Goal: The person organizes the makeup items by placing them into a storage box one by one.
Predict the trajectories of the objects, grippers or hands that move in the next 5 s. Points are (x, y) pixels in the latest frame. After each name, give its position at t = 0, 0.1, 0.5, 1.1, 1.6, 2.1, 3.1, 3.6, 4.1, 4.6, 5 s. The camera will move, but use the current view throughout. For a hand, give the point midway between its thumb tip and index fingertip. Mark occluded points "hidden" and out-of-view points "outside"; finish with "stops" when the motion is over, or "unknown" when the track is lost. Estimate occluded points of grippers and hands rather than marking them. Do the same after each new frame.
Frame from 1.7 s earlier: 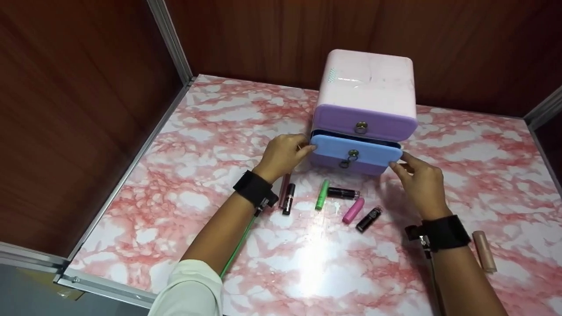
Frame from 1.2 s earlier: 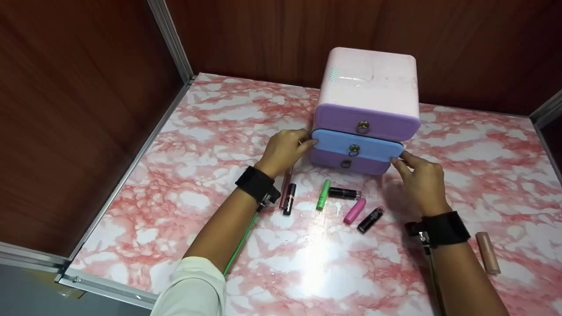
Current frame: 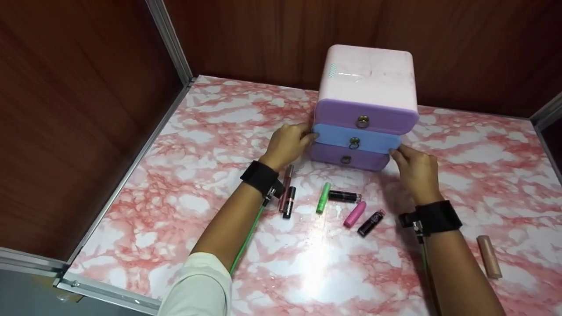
purple drawer: (349, 158) (349, 158) (349, 158) (343, 156) (344, 161) (343, 167) (345, 174) stops
right hand: (396, 144) (396, 146) (369, 167) (348, 164) (354, 171) (351, 185) (349, 199) (348, 203) (349, 204) (361, 185) (454, 184)

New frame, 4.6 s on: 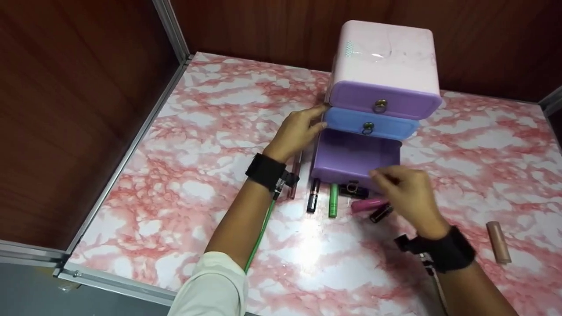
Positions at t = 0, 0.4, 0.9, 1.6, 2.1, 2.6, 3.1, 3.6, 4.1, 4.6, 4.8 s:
beige lipstick tube: (499, 242) (499, 242) (499, 242) (479, 222) (450, 198) (412, 189) (389, 162) (358, 157) (339, 156) (332, 153) (330, 152)
right hand: (377, 172) (474, 172) (512, 224) (488, 223) (463, 200) (423, 181) (392, 151) (361, 145) (339, 150) (331, 149) (330, 149)

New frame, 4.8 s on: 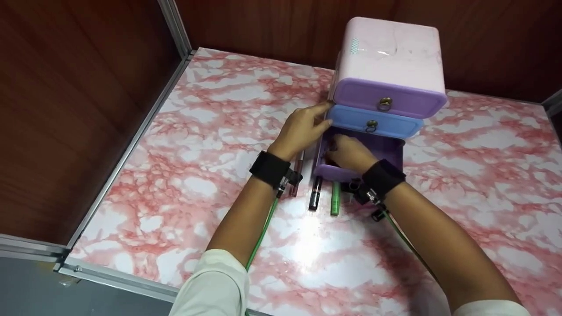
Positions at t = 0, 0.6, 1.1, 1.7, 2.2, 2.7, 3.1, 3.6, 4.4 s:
black patterned lipstick: (385, 210) (385, 210) (385, 210) (385, 210) (385, 210) (385, 210) (385, 210) (386, 214) (375, 218)
right hand: (333, 147) (330, 145) (337, 147) (344, 146) (368, 153) (401, 176) (399, 198) (391, 214) (370, 202)

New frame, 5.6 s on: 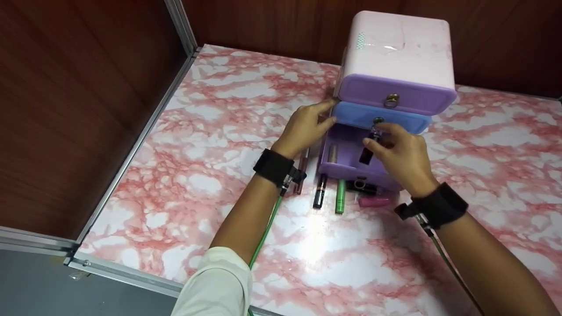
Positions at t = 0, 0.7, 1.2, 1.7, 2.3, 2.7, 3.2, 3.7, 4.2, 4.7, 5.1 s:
black patterned lipstick: (370, 147) (351, 152) (346, 153) (342, 154) stops
glossy black lipstick with clear end: (363, 187) (363, 187) (363, 187) (363, 187) (363, 187) (363, 187) (363, 187) (362, 187) (362, 187) (367, 194) (370, 199)
right hand: (373, 132) (350, 144) (345, 147) (348, 146) (356, 143) (381, 148) (392, 192) (380, 191) (378, 191) (380, 196) (380, 204)

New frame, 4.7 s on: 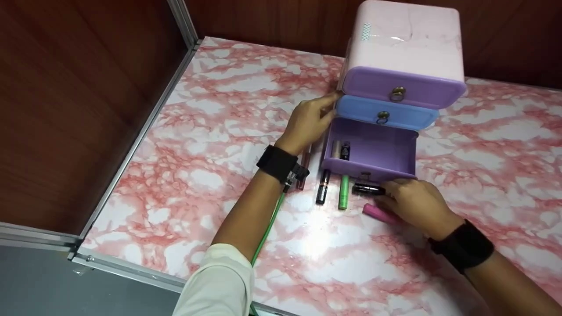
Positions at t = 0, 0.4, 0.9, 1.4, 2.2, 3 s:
glossy black lipstick with clear end: (371, 190) (374, 196) (383, 189) (379, 182) (372, 147) hidden
right hand: (384, 192) (384, 201) (390, 178) (383, 170) (374, 137) unknown

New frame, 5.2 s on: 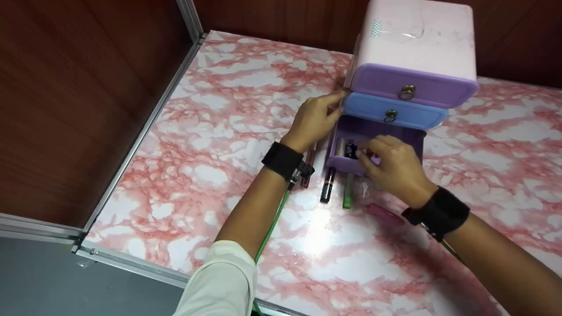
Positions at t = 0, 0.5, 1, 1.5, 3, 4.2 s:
slim black lipstick with copper band: (328, 185) (328, 185) (324, 187) (322, 187) (381, 138) (372, 148)
right hand: (363, 150) (338, 177) (327, 188) (322, 189) (385, 128) (374, 142)

